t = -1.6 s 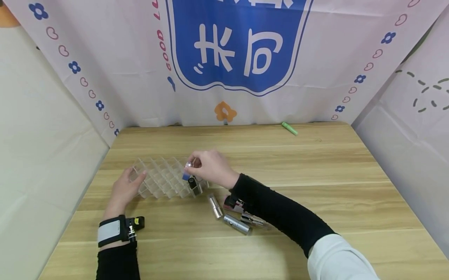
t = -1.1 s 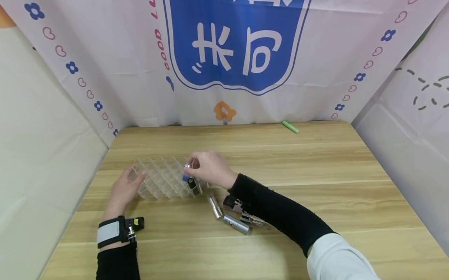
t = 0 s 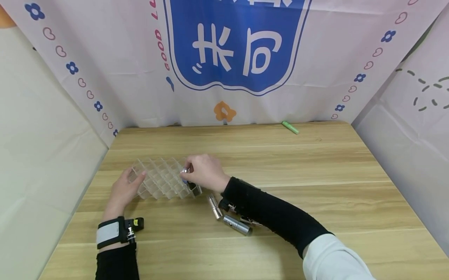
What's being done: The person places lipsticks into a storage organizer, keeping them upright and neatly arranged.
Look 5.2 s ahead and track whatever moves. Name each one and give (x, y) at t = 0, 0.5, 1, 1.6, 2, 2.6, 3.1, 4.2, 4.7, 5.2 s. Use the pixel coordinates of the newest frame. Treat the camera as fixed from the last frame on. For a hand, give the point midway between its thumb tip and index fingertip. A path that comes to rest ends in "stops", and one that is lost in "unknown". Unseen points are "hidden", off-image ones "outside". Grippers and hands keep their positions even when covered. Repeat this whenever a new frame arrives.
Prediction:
right hand: (177, 174) (177, 175) (178, 176) (178, 173) (183, 165) (204, 153) (237, 136) (287, 131) (290, 134) (288, 137)

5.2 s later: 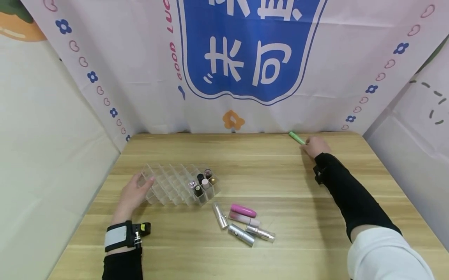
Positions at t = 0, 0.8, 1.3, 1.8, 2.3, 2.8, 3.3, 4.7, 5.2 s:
light green lip balm tube: (297, 138) (298, 139) (298, 139) (299, 139) (295, 149) (280, 152) (259, 156) (221, 166) (208, 171)
right hand: (297, 145) (297, 147) (298, 145) (298, 138) (293, 139) (275, 143) (253, 148) (210, 161) (198, 166)

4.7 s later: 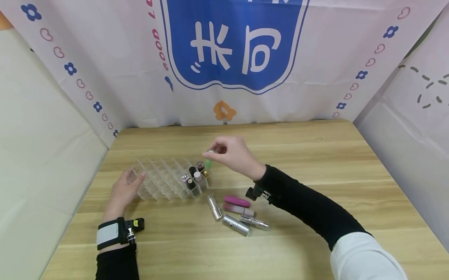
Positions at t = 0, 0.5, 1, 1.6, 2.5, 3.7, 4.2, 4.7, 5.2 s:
light green lip balm tube: (209, 160) (196, 166) (183, 174) (179, 180) (178, 185) stops
right hand: (200, 155) (187, 161) (177, 169) (173, 175) (168, 181) (170, 184) (170, 184) (171, 181) (183, 176)

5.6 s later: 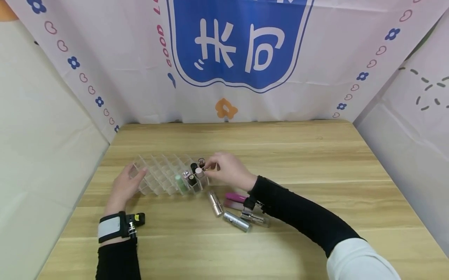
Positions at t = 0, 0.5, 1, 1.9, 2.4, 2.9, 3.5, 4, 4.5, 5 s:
bright pink lip balm tube: (236, 198) (236, 198) (236, 198) (239, 200) (238, 200) (236, 199) (237, 194) (234, 178) (227, 166) (218, 155)
right hand: (199, 172) (213, 177) (229, 189) (237, 201) (238, 201) (237, 199) (234, 190) (228, 174) (221, 160) (212, 150)

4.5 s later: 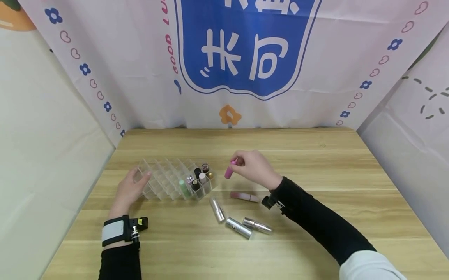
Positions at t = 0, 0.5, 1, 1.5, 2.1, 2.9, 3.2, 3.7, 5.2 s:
bright pink lip balm tube: (231, 169) (222, 158) (213, 155) (206, 155) (201, 156) (202, 159) (201, 160) (202, 161) (200, 165)
right hand: (224, 165) (216, 155) (206, 150) (198, 150) (194, 152) (194, 158) (192, 160) (192, 162) (212, 150)

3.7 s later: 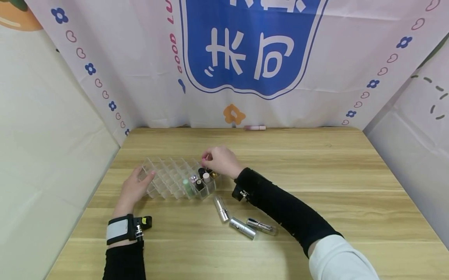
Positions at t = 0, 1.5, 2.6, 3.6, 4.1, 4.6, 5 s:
right hand: (196, 162) (216, 150) (248, 134) (256, 127) (255, 132) stops

